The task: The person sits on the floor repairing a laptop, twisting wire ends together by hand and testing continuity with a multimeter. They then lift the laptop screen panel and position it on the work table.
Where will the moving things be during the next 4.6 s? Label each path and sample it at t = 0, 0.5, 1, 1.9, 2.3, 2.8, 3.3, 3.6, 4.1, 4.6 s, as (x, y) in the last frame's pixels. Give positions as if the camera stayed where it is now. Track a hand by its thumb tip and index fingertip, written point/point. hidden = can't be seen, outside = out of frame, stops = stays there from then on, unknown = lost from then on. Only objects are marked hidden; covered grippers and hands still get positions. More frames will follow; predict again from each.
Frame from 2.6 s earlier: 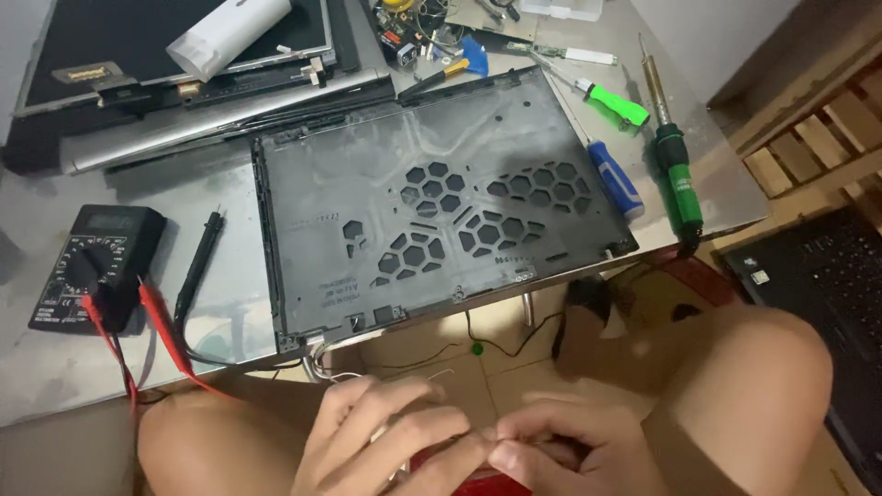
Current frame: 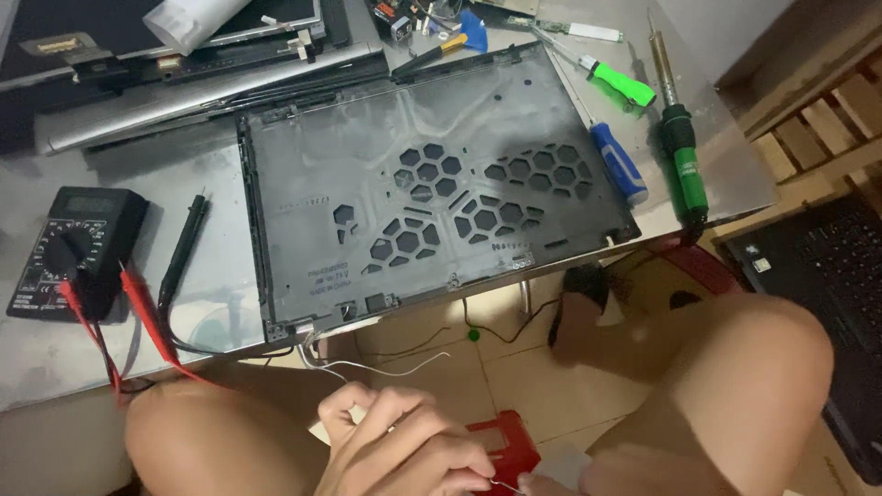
thin white and grey wires: (369, 389) (366, 394) (411, 429) (398, 413) (404, 414) (407, 422) (413, 416) (421, 416) (377, 390) (366, 396)
left hand: (499, 477)/(484, 479) (496, 479)/(489, 494) (395, 446)/(351, 406) (475, 432)/(468, 422) (476, 440)/(471, 420) (484, 459)/(481, 431) (479, 460)/(474, 415) outside/(351, 450) (505, 462)/(498, 456) (488, 459)/(490, 446)

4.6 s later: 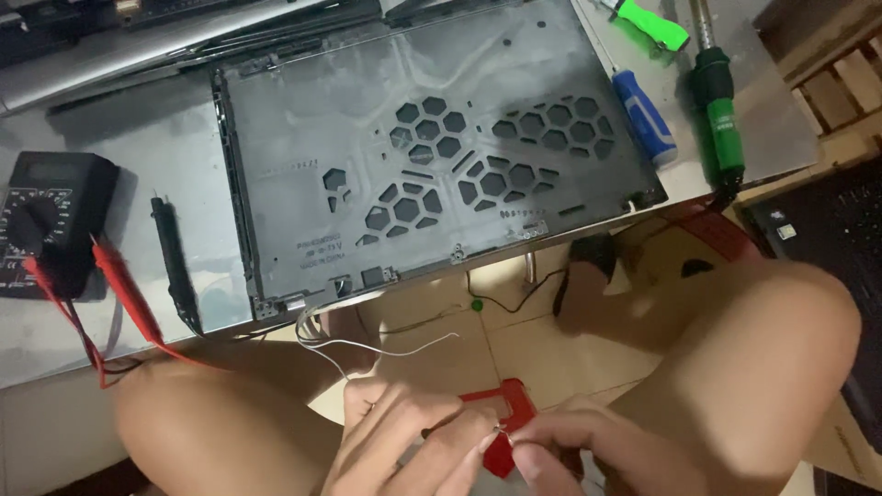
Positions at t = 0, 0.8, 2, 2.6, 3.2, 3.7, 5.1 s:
thin white and grey wires: (361, 369) (361, 369) (358, 359) (357, 362) (360, 355) (358, 359) (378, 355)
left hand: (490, 435)/(492, 423) (489, 452)/(492, 441) (458, 424)/(460, 425) (479, 456)/(464, 458) (465, 431)/(461, 433) (434, 428)/(440, 430) (440, 399)/(439, 407)
right hand: (525, 464)/(524, 452) (511, 457)/(505, 458) (482, 449)/(477, 445) (492, 456)/(499, 468) (483, 442)/(475, 437) (455, 453)/(454, 437) (465, 418)/(459, 411)

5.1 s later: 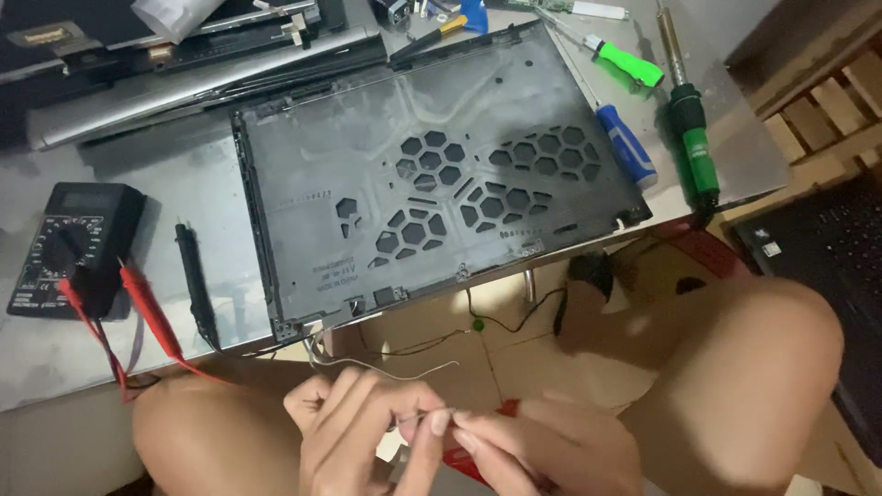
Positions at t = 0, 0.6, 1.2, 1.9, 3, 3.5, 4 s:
thin white and grey wires: (383, 375) (372, 374) (365, 376) (365, 385) (381, 357) (425, 357) (395, 322)
left hand: (444, 412)/(443, 419) (463, 462)/(457, 444) (455, 468)/(450, 467) (470, 471)/outside (421, 452)/(418, 446) (437, 345)/(441, 329) (412, 156)/(418, 151)
right hand: (469, 429)/(462, 422) (478, 491)/(463, 475) (470, 477)/(469, 472) (520, 480)/(509, 468) unknown

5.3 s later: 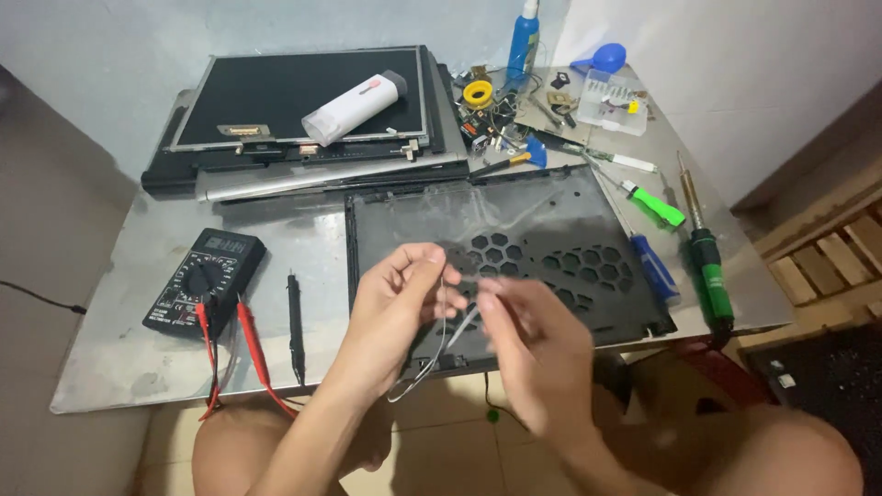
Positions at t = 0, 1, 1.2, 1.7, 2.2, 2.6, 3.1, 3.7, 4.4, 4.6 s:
thin white and grey wires: (438, 347) (455, 362) (456, 356) (455, 348) (463, 352) (462, 354) (471, 357) (477, 356) (469, 352) (470, 347)
left hand: (434, 258)/(447, 258) (436, 274)/(437, 271) (438, 274)/(439, 273) (449, 290)/(447, 259) (482, 307)/(474, 289) (489, 311)/(481, 290) (494, 310)/(495, 300) (499, 314)/(494, 292) (489, 298)/(494, 296) (485, 293)/(490, 288)
right hand: (486, 314)/(482, 298) (476, 300)/(483, 282) (484, 293)/(483, 265) (489, 290)/(488, 274) (497, 296)/(495, 280) (511, 310)/(501, 283) (515, 309)/(508, 288) (512, 317)/(511, 284) (516, 310)/(512, 291) (521, 317)/(517, 298)

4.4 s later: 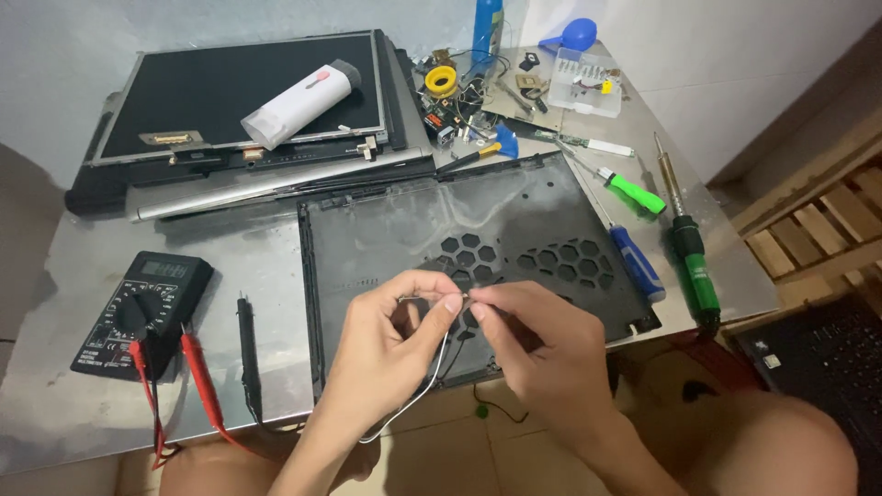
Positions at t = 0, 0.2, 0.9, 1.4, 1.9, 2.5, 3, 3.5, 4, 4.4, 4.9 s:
thin white and grey wires: (440, 361) (440, 356) (444, 354) (453, 349) (476, 344) (474, 336) (459, 335) (459, 356) (463, 344) (466, 338) (473, 352)
left hand: (454, 307)/(459, 304) (448, 303)/(454, 296) (451, 320)/(461, 305) (453, 338)/(472, 320) (468, 342)/(464, 302) (472, 342)/(464, 311) (471, 335)/(450, 318) (467, 330)/(453, 316) (458, 317)/(458, 319) (458, 311)/(461, 317) (486, 326)/(498, 317)
right hand: (483, 319)/(477, 299) (488, 327)/(483, 307) (466, 334)/(449, 323) (458, 339)/(474, 315) (494, 329)/(480, 301) (497, 300)/(487, 318) (476, 309)/(479, 308) (487, 303)/(478, 330) (498, 293)/(482, 303) (509, 295)/(475, 285) (514, 323)/(509, 313)

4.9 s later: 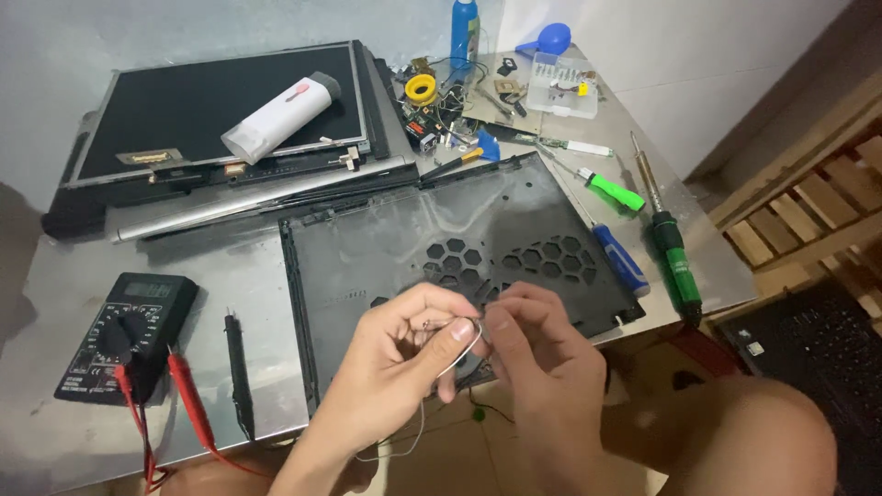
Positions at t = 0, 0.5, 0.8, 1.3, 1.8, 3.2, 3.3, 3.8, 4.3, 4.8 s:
thin white and grey wires: (455, 358) (465, 358) (471, 360) (475, 364) (462, 362) (448, 372) (449, 375) (444, 362) (434, 363) (422, 351)
left hand: (465, 331)/(477, 322) (471, 350)/(477, 359) (469, 355)/(478, 363) (470, 361)/(481, 367) (484, 374)/(493, 375) (476, 363)/(483, 361) (472, 373)/(481, 359) (466, 358)/(472, 363) (467, 362)/(469, 364) (447, 349)/(445, 351)
right hand: (494, 327)/(489, 317) (487, 334)/(482, 321) (489, 343)/(495, 326) (495, 351)/(499, 341) (505, 369)/(508, 360) (494, 400)/(492, 383) (494, 390)/(492, 376) (499, 358)/(498, 356) (496, 368)/(492, 362) (472, 389)/(469, 386)

